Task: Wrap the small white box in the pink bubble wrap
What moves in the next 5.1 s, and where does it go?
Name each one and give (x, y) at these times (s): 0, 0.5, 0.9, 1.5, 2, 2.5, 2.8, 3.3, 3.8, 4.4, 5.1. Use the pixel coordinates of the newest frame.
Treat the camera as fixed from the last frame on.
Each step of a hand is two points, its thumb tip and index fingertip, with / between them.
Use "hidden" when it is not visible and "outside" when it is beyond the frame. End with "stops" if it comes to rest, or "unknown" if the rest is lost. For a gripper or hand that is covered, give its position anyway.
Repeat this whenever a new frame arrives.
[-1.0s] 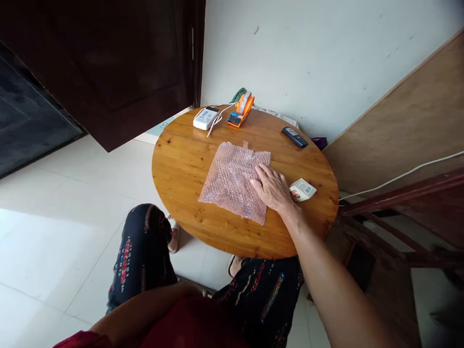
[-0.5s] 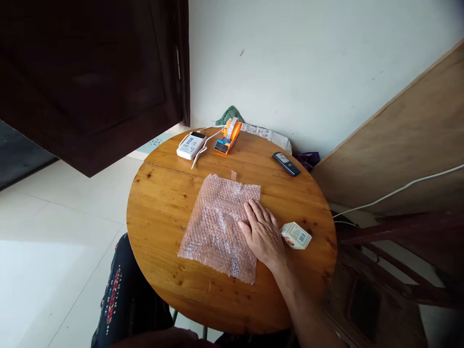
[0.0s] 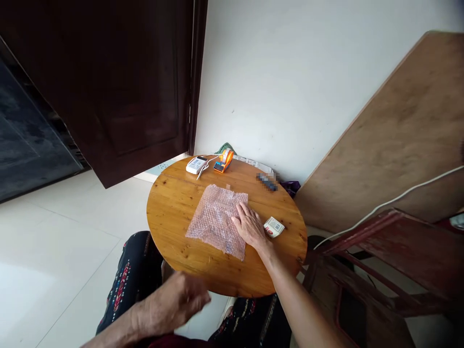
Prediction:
small white box: (274, 227) (274, 227) (239, 207) (227, 209) (225, 212) (234, 208) (234, 208) (234, 208) (234, 208) hidden hidden
pink bubble wrap sheet: (219, 220) (219, 220) (219, 220) (223, 224) (224, 223) (223, 215) (228, 208) (228, 207) (229, 217) (229, 215) (227, 214)
right hand: (235, 216)/(237, 205) (258, 223)/(262, 207) (236, 213)/(237, 208) (228, 218)/(225, 206) (230, 226)/(228, 206) (242, 240)/(235, 238) (243, 217)/(244, 228) (236, 215)/(236, 211) (239, 223)/(239, 217) (226, 231)/(223, 228) (216, 230)/(219, 227)

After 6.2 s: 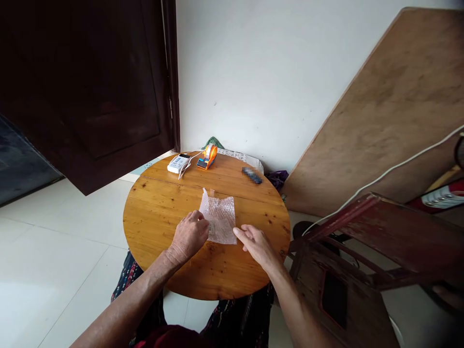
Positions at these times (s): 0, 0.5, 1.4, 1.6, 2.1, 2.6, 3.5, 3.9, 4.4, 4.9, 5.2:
pink bubble wrap sheet: (218, 218) (214, 216) (207, 214) (208, 214) (206, 214) (207, 209) (210, 213) (210, 212) (209, 224) (206, 232) (209, 227)
left hand: (205, 228)/(208, 230) (206, 229)/(209, 232) (205, 207)/(203, 212) (213, 208)/(208, 211) (200, 212)/(201, 212) (210, 227)/(208, 231) (209, 234)/(210, 232) (208, 233)/(210, 227) (207, 229)/(201, 210) (197, 238)/(209, 218) (205, 227)/(205, 225)
right hand: (235, 230)/(237, 229) (221, 225)/(221, 228) (206, 228)/(206, 218) (207, 229)/(206, 220) (207, 231)/(203, 229) (213, 225)/(206, 230) (209, 204)/(211, 202) (209, 203)/(214, 205) (209, 222)/(211, 226) (215, 239)/(204, 231) (210, 229)/(207, 223)

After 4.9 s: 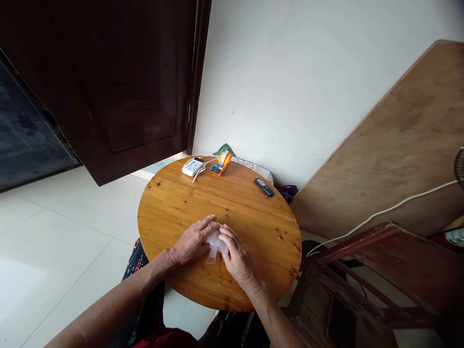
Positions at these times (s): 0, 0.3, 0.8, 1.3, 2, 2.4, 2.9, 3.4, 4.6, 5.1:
pink bubble wrap sheet: (216, 240) (220, 235) (220, 232) (219, 234) (219, 233) (220, 230) stops
left hand: (207, 245)/(220, 225) (217, 234)/(216, 233) (223, 235)/(222, 225) (223, 233)/(218, 225) (220, 229)/(222, 225) (216, 224)/(216, 215) (216, 231)/(219, 224) stops
right hand: (225, 248)/(215, 238) (222, 238)/(219, 231) (219, 231)/(218, 224) (222, 221)/(218, 222) (222, 212)/(221, 218) (225, 219)/(217, 219) (226, 218)/(220, 217) (227, 226)/(220, 227) (235, 222)/(233, 219) (218, 209)/(217, 203)

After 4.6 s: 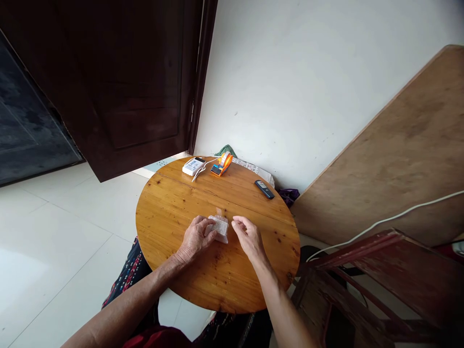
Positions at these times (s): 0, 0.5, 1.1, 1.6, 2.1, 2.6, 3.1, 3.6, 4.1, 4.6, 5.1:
pink bubble wrap sheet: (218, 229) (220, 229) (220, 229) (220, 227) (216, 224) (221, 227) (223, 226) (222, 226) (219, 216) stops
left hand: (213, 232)/(215, 225) (214, 232)/(216, 225) (215, 230)/(218, 226) (216, 229)/(219, 226) (216, 228)/(214, 222) (215, 227)/(217, 218) (214, 226)/(219, 220) (215, 227)/(221, 222) stops
right hand: (233, 223)/(232, 219) (217, 208)/(216, 203) (223, 209)/(221, 210) (224, 220)/(220, 224) (223, 233)/(216, 227) (234, 228)/(225, 222) (220, 206)/(220, 209) (225, 212)/(225, 215) (224, 222)/(219, 221) (224, 225)/(219, 222) (226, 227)/(219, 225)

